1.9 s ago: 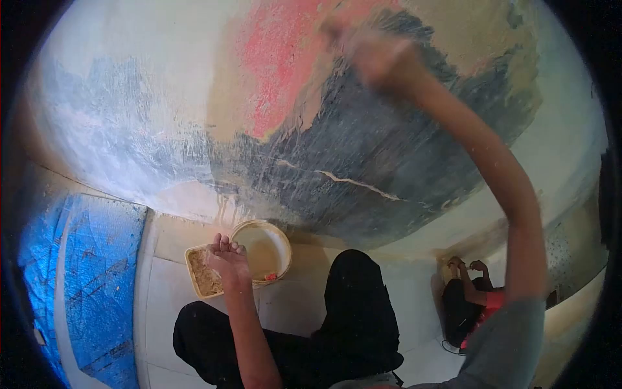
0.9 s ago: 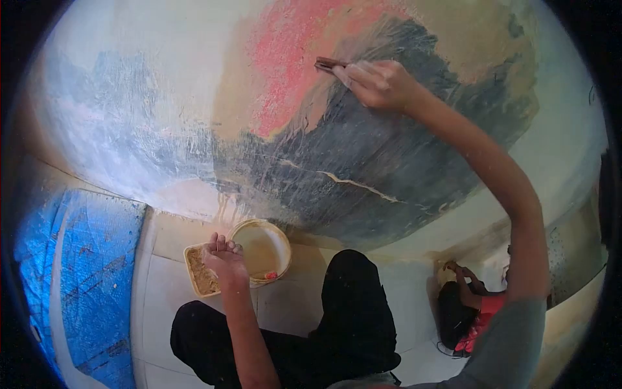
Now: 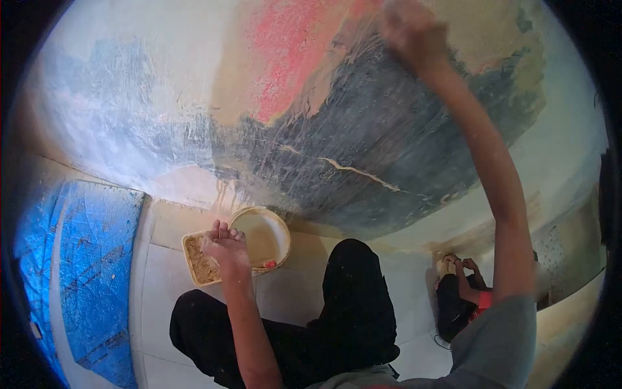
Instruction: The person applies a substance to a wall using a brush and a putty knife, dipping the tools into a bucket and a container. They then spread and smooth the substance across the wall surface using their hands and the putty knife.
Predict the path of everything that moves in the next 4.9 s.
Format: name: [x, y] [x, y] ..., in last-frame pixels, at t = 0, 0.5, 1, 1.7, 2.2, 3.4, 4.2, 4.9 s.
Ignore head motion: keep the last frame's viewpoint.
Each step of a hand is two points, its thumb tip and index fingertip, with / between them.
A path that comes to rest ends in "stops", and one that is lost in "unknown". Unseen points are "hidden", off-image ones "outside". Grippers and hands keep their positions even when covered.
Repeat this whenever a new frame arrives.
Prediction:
folded brown sandpaper: [391, 8] [314, 56] [299, 130] [254, 203] [259, 218] [250, 247] [248, 246] [245, 243]
left hand: [211, 229]/[217, 219] [210, 232]/[217, 222] [237, 214]/[243, 201] [257, 213]/[256, 210] [245, 225]/[233, 217] [231, 230]/[220, 220] [236, 227]/[228, 219] [234, 228]/[226, 220]
right hand: [379, 20]/[382, 17] [338, 80]/[335, 70] [307, 155]/[301, 141] [268, 218]/[258, 214] [262, 223]/[262, 221] [250, 245]/[252, 238] [246, 247]/[248, 241] [244, 244]/[247, 240]

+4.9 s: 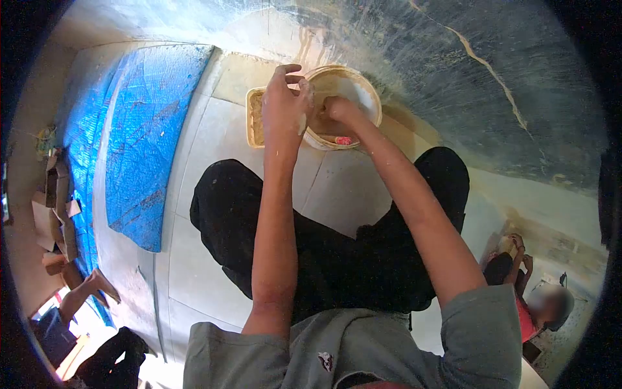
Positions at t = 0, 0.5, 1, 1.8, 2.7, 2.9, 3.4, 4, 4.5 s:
folded brown sandpaper: [324, 111] [349, 90] [339, 54] outside hidden hidden hidden hidden hidden
left hand: [305, 81]/[298, 71] [346, 95]/[343, 93] [337, 67]/[344, 64] [375, 15]/outside unknown
right hand: [322, 111]/[328, 108] [355, 104]/[358, 109] [346, 65]/[354, 71] [361, 64]/[365, 63] [358, 70]/[361, 68] [351, 75]/[353, 73] [348, 75]/[349, 75] [352, 105]/[354, 93] [356, 130]/[360, 121]

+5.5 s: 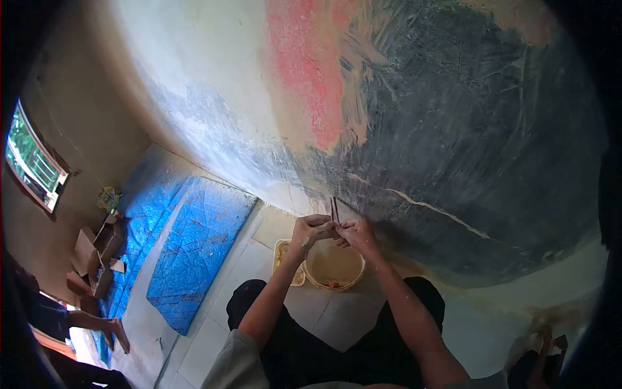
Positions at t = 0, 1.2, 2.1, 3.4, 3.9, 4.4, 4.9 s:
folded brown sandpaper: [334, 212] [304, 119] [329, 74] hidden hidden hidden hidden
left hand: [333, 224]/[332, 221] [303, 131]/[301, 127] [322, 86]/[319, 76] [349, 67]/[338, 74] [357, 97]/[351, 109] unknown
right hand: [338, 228]/[335, 231] [325, 240]/[329, 236] [328, 238]/[334, 235] [326, 244]/[319, 220] [322, 241]/[313, 218] unknown

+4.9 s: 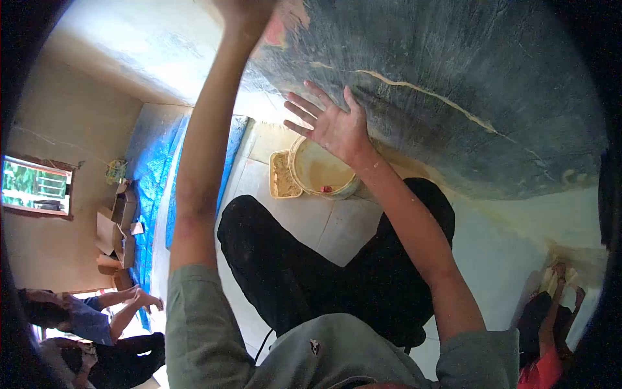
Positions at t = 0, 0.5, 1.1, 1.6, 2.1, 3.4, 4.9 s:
right hand: [351, 84]/[306, 83] [342, 82]/[302, 85] [297, 126]/[295, 125] [304, 139]/[307, 126] [305, 142]/[311, 129] [311, 145]/[320, 127] [311, 147]/[321, 131]

